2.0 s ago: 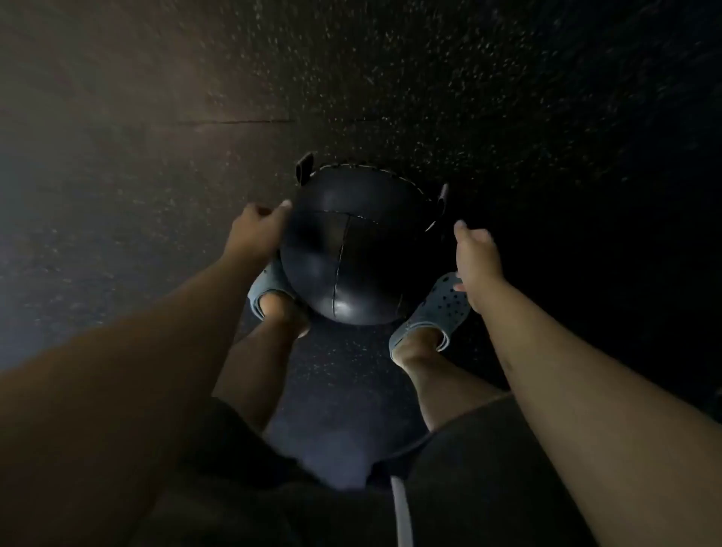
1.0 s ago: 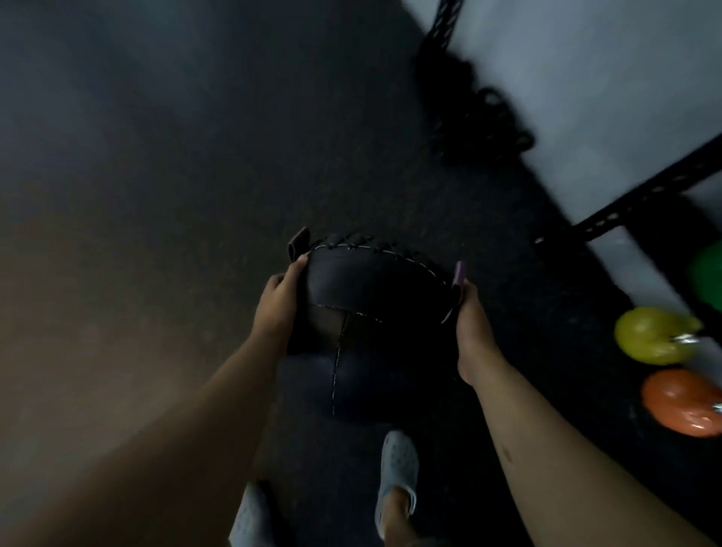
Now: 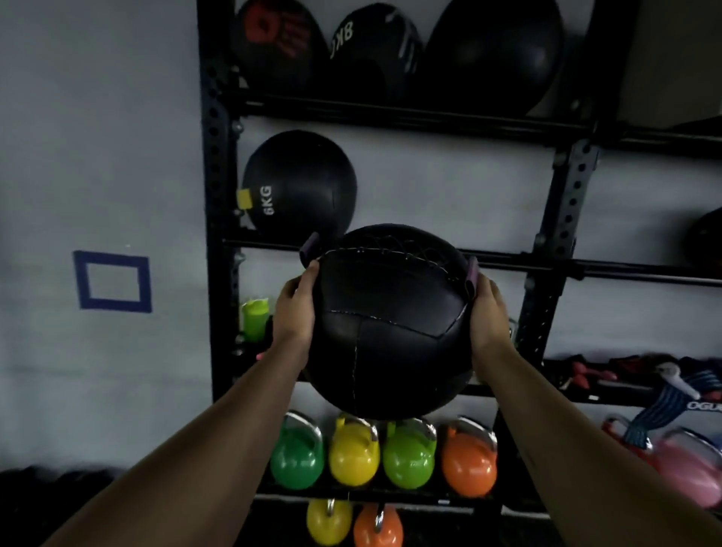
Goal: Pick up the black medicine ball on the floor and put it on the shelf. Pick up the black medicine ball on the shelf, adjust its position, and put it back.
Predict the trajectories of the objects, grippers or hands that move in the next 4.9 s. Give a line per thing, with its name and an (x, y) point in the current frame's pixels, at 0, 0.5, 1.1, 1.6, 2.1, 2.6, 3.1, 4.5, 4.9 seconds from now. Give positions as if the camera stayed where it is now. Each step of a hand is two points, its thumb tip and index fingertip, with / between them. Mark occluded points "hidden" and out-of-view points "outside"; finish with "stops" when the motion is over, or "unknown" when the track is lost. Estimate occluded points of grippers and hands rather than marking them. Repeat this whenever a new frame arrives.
black 2KG medicine ball with purple tabs: (390, 321) (403, 208) (412, 197) (406, 207) (407, 203) (420, 206) stops
black 4KG medicine ball with orange tab: (494, 51) (494, 51) (494, 51) (494, 51) (494, 51) (494, 51) (494, 51) (524, 41) (557, 31)
left hand: (318, 264)/(327, 277) (358, 163)/(355, 172) (369, 167)/(367, 171) (373, 170)/(374, 176) (378, 168)/(378, 170) (459, 78)/(458, 72) (507, 3)/outside outside outside
right hand: (478, 270)/(463, 271) (470, 178)/(461, 178) (458, 173)/(448, 174) (445, 175)/(438, 174) (446, 168)/(442, 173) (517, 82)/(514, 84) (571, 19)/(578, 15) (609, 18)/(607, 16) (655, 12)/(656, 7)

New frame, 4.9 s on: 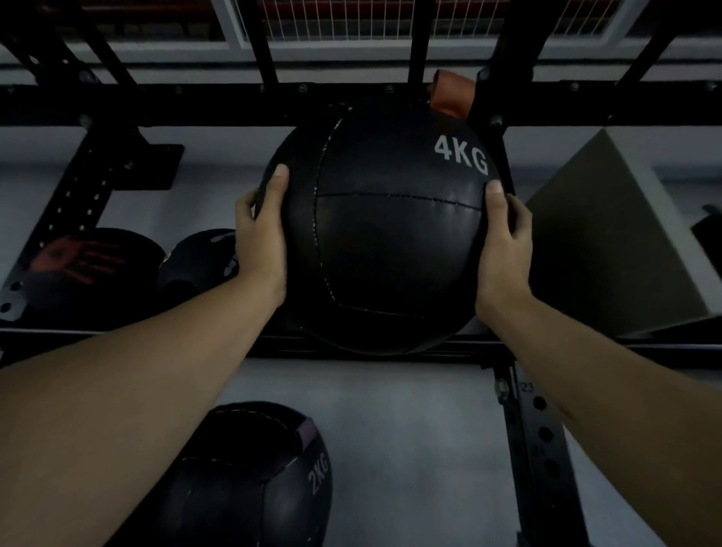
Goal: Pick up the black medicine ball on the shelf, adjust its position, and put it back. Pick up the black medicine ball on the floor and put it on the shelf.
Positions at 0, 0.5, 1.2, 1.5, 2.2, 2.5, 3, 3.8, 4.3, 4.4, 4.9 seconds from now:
black 4KG medicine ball with orange tab: (380, 226) (408, 274) (440, 469) (426, 490) (428, 487) (429, 487) (419, 478) hidden hidden hidden hidden
left hand: (285, 169)/(286, 186) (218, 202)/(236, 225) (336, 432)/(317, 420) (355, 452)/(329, 442) (368, 433)/(356, 419) (409, 443)/(382, 409) outside/(468, 518) unknown
right hand: (494, 184)/(507, 188) (613, 201)/(612, 209) (584, 451)/(579, 429) (541, 458)/(542, 437) (491, 443)/(497, 419) (482, 442)/(490, 410) (522, 536)/(526, 498) unknown

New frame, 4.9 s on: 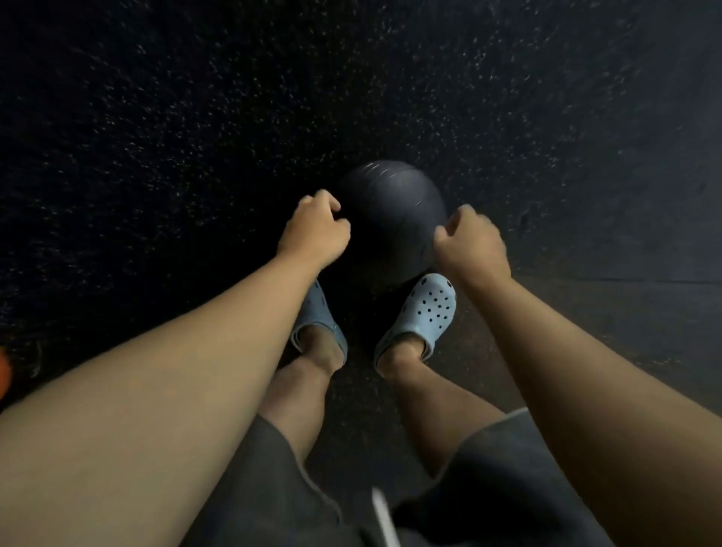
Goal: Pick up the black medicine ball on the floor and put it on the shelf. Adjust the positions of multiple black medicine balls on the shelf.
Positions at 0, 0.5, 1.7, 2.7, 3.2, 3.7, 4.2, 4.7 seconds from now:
left hand: (341, 218)/(339, 208) (355, 165)/(346, 185) unknown
right hand: (438, 224)/(450, 224) (432, 175)/(430, 195) unknown

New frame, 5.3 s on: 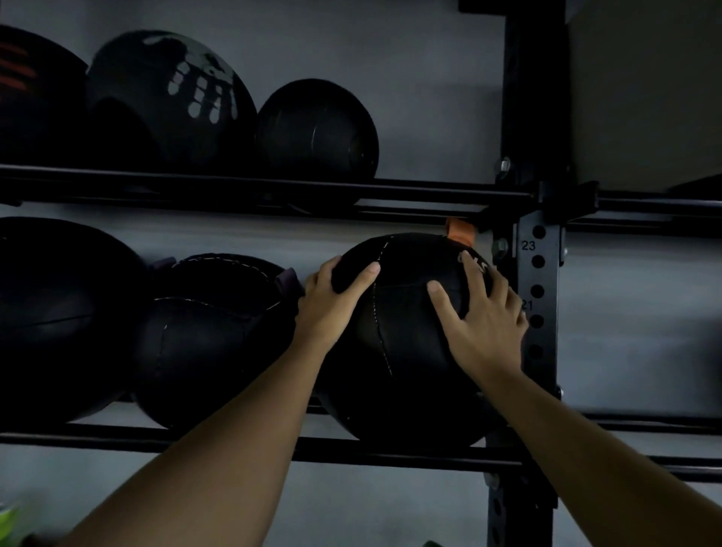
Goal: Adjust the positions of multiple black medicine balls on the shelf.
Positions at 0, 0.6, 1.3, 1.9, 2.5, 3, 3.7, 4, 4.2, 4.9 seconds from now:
black 4KG medicine ball with orange tab: (412, 341) (426, 338) (373, 327) stops
black 6KG medicine ball with yellow tab: (59, 321) (59, 321) (59, 321) (59, 321) (59, 321) (59, 321) (59, 321) outside outside outside
left hand: (378, 260)/(347, 254) (365, 250)/(331, 265) (283, 247)/(288, 262) (175, 276)/(183, 263) (181, 280)/(183, 258) (200, 263)/(201, 259) (151, 262)/(156, 254) (18, 236)/(18, 219) outside outside
right hand: (436, 283)/(465, 252) (427, 253)/(435, 232) (296, 261)/(306, 241) (184, 271)/(223, 250) (202, 261)/(235, 250) (206, 266)/(236, 250) (202, 260)/(224, 250) (27, 242)/(82, 231) outside/(51, 226) outside/(59, 232)

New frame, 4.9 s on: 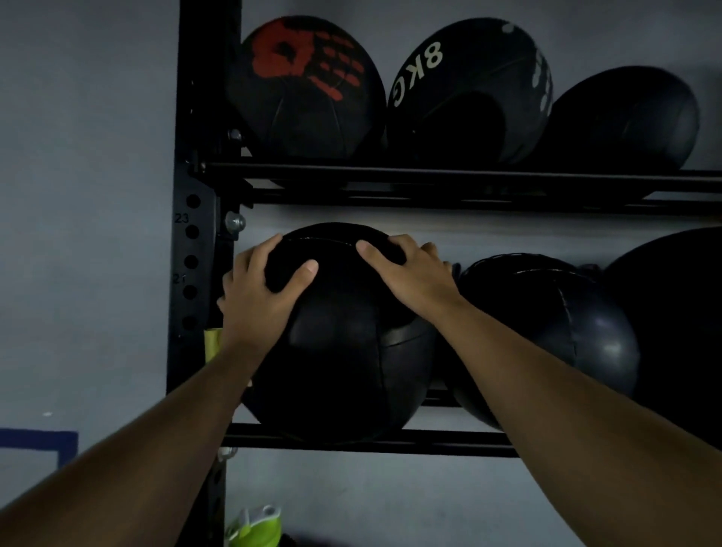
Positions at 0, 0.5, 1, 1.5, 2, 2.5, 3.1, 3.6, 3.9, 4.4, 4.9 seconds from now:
black 6KG medicine ball with yellow tab: (336, 333) (348, 338) (342, 338) (342, 335) (391, 308) stops
left hand: (315, 260)/(284, 234) (363, 255)/(315, 225) (348, 266)/(291, 240) (349, 265)/(306, 236) (595, 98)/(572, 71) (634, 76)/(609, 62) (647, 66)/(609, 67) (634, 73)/(596, 72) (568, 45)/(544, 34) (484, 54)/(457, 28) outside
right hand: (364, 237)/(387, 236) (408, 242)/(414, 236) (397, 246)/(410, 233) (396, 246)/(408, 235) (678, 72)/(661, 94) outside/(719, 81) (689, 74)/(665, 88) (674, 67)/(649, 80) (620, 28)/(598, 38) (505, 49)/(502, 23) outside

